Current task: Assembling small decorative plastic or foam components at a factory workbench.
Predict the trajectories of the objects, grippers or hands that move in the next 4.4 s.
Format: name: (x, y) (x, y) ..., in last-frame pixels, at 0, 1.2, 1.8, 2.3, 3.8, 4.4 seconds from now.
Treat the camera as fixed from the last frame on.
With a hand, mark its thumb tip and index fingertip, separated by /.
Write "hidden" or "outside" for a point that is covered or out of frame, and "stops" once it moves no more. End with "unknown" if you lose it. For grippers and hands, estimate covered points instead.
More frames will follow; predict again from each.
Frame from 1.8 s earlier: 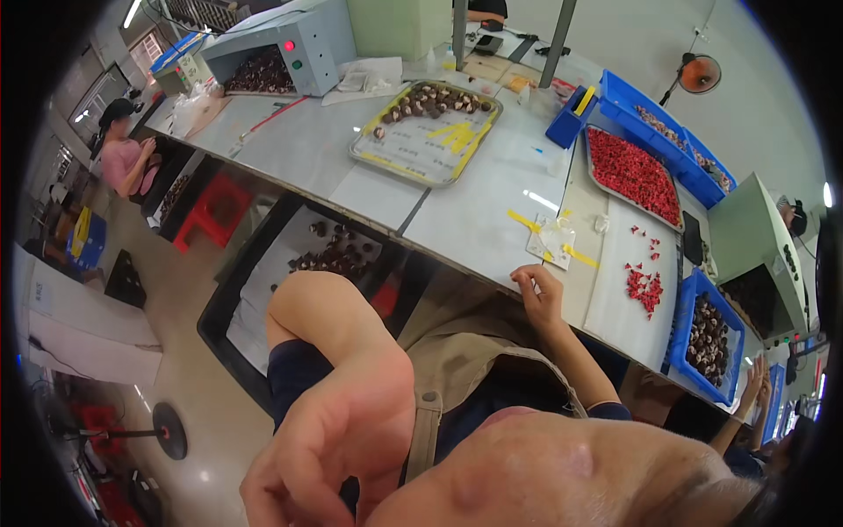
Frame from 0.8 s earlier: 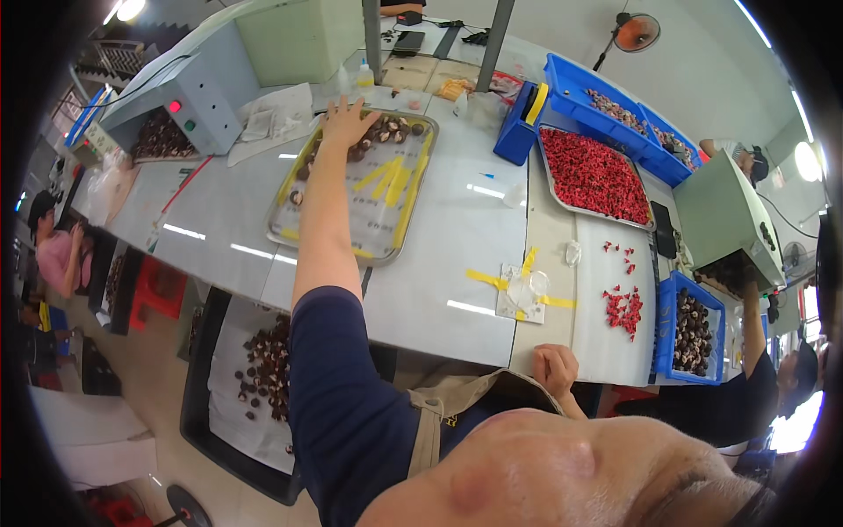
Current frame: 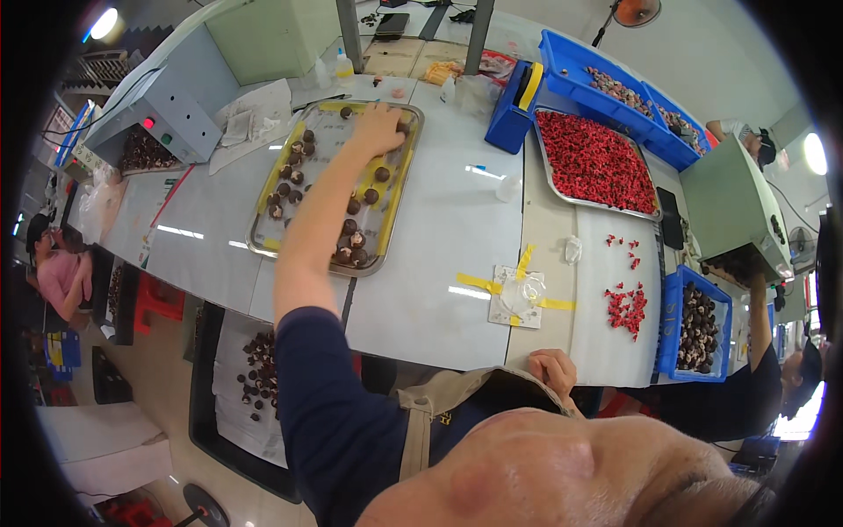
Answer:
small bottle of yellow liquid: (344, 65) (344, 65) (344, 65) (344, 65) (343, 67) (387, 56)
left hand: (401, 130)/(395, 114) (285, 198)/(284, 189) (305, 214)/(304, 206) (302, 202)/(302, 196) (355, 76)/(337, 77) (398, 68)/(379, 64)
right hand: (534, 357)/(538, 360) (536, 352)/(536, 355) (537, 353)/(537, 356) (538, 352)/(539, 356) (572, 355)/(572, 359) (570, 357)/(571, 362)

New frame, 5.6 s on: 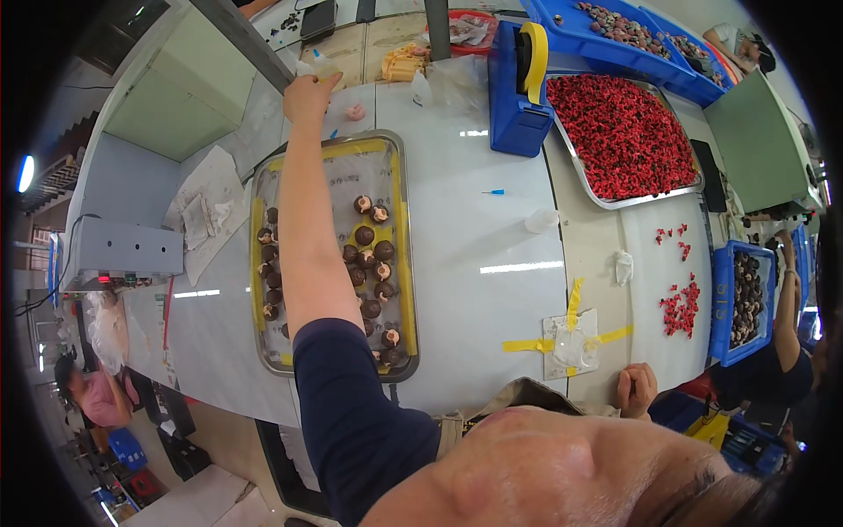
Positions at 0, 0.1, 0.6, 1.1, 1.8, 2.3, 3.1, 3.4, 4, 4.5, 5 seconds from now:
brown-haired doll head: hidden hidden hidden hidden (354, 212) (366, 198) (553, 371) stops
small red plastic bow: hidden hidden hidden hidden (646, 221) (650, 225) (630, 329) (617, 339) (595, 318) (590, 324) (588, 332)
left hand: (340, 73)/(320, 87) (340, 75)/(321, 93) (265, 127)/(256, 139) (351, 214)/(335, 205) (351, 208)/(344, 199) (370, 208)/(370, 188) (543, 383)/(558, 359) (549, 385)/(559, 361) (555, 392)/(562, 365) stops
right hand: (626, 372)/(627, 377) (626, 372)/(627, 377) (623, 368)/(624, 370) (627, 363)/(627, 367) (659, 228)/(658, 220) (653, 236)/(650, 226) (641, 332)/(630, 324) (629, 342)/(620, 335) (604, 326)/(602, 318) (597, 331)/(599, 325) (600, 338)/(602, 339)

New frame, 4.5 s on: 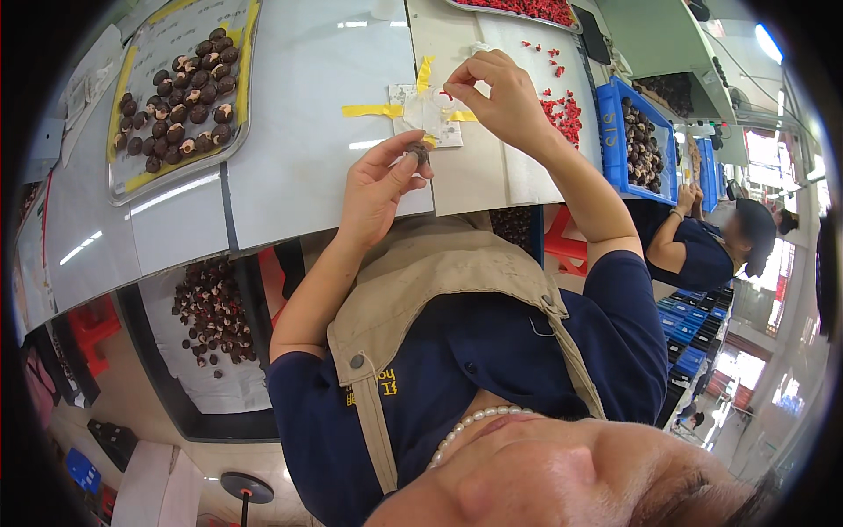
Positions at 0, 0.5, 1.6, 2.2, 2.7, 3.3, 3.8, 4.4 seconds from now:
brown-haired doll head: (416, 153) (413, 152) (431, 152) (432, 154) (435, 161) (435, 161) (424, 164) (316, 158)
small red plastic bow: (448, 91) (447, 95) (447, 144) (440, 151) (441, 156) (439, 153) (429, 165) (325, 152)
left hand: (411, 156)/(419, 133) (410, 158)/(414, 135) (420, 159)/(422, 134) (423, 162)/(424, 139) (429, 169)/(424, 144) (424, 165)/(423, 147) (409, 175)/(404, 153) (198, 114)/(190, 106)
right hand: (454, 87)/(457, 83) (459, 91)/(461, 89) (453, 136)/(450, 136) (443, 147)/(445, 145) (443, 156)/(453, 157) (440, 158)/(443, 158) (497, 121)/(495, 112) (538, 94)/(536, 88)

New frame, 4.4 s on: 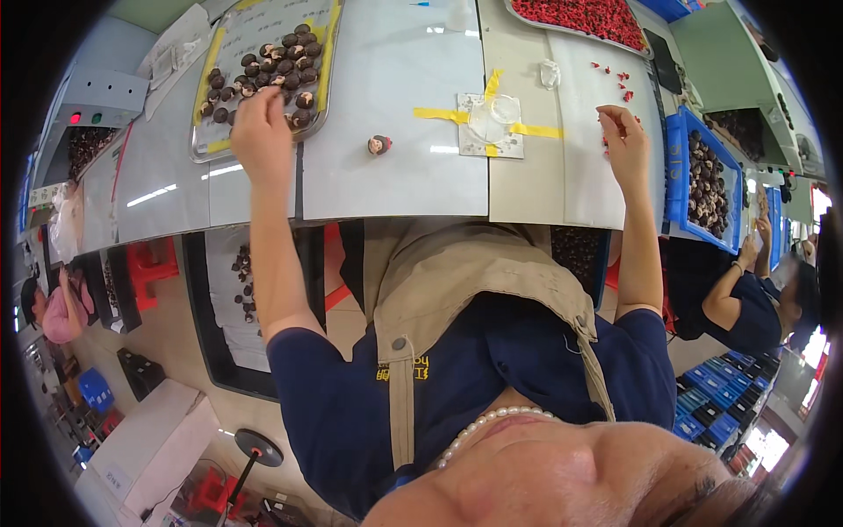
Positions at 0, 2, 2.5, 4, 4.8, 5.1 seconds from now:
brown-haired doll head: (275, 92) (467, 168) (478, 163) (484, 169) stops
small red plastic bow: (602, 116) (510, 105) (507, 105) (492, 172) (489, 170) (489, 178)
left hand: (283, 95)/(276, 87) (458, 171)/(467, 152) (467, 163)/(477, 145) (483, 174)/(484, 152) (484, 178)/(485, 161) (485, 184)/(483, 157)
right hand: (604, 117)/(603, 111) (519, 105)/(522, 100) (519, 106)/(523, 103) (503, 165)/(507, 165) (497, 170)/(506, 174) (506, 176)/(508, 168)

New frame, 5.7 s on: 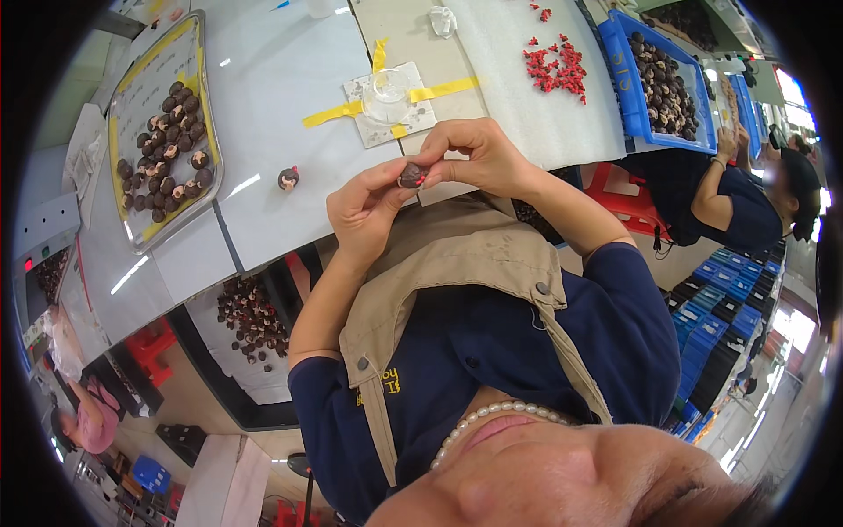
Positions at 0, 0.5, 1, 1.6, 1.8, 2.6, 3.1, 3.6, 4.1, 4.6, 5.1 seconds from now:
brown-haired doll head: (411, 175) (334, 153) (300, 79) stops
brown-haired doll head: hidden hidden hidden (190, 141) (255, 148) (364, 170) (364, 168) (380, 155) (387, 160) (391, 164) (393, 166)
small red plastic bow: (423, 174) (367, 126) (310, 82) stops
small red plastic bow: hidden hidden (520, 43) (455, 61) (426, 65) (388, 86) (389, 115) (389, 146) (391, 158) (396, 161) (400, 162)
left hand: (407, 186)/(402, 163) (337, 162)/(326, 146) (174, 179)/(169, 172) (192, 143)/(190, 122) (251, 153)/(256, 124) (352, 162)/(369, 143) (362, 165)/(372, 142) (376, 159)/(385, 133) (385, 162)/(389, 138) (397, 168)/(396, 146) (394, 164)/(397, 145)
right hand: (429, 179)/(419, 161) (527, 56)/(531, 50) (522, 42)/(525, 42) (468, 54)/(462, 47) (440, 56)/(435, 53) (404, 71)/(409, 64) (397, 76)/(401, 72) (406, 128)/(409, 124) (402, 144)/(406, 140) (407, 154)/(420, 154) (408, 153)/(417, 153)

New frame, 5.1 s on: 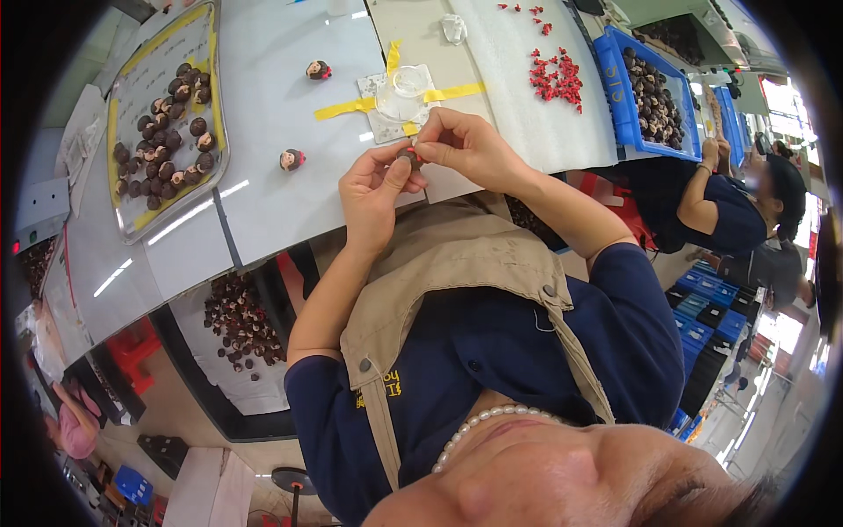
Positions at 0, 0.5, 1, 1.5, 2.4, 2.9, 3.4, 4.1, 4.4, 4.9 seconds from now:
brown-haired doll head: (408, 158) (412, 159) (407, 154) (335, 124) stops
brown-haired doll head: hidden hidden hidden hidden (345, 172) (400, 179) (401, 171) (399, 148) (401, 150) (406, 156)
small red plastic bow: (416, 154) (422, 157) (420, 149) (344, 121) stops
small red plastic bow: hidden hidden hidden (529, 38) (419, 67) (414, 69) (415, 93) (417, 132) (412, 144) (417, 150)
left hand: (406, 158)/(408, 141) (416, 168)/(410, 145) (406, 164)/(398, 147) (312, 125)/(304, 108) (337, 169)/(341, 149) (388, 168)/(402, 159) (398, 175)/(403, 156) (394, 159)/(394, 129) (397, 157)/(395, 129) (405, 163)/(401, 138)
right hand: (421, 149)/(429, 149) (428, 152)/(432, 152) (457, 122)/(455, 117) (526, 39)/(528, 40) (425, 60)/(426, 61) (418, 64)/(424, 60) (419, 69)/(422, 64) (424, 123)/(423, 120) (416, 135)/(417, 131) (421, 142)/(426, 142)

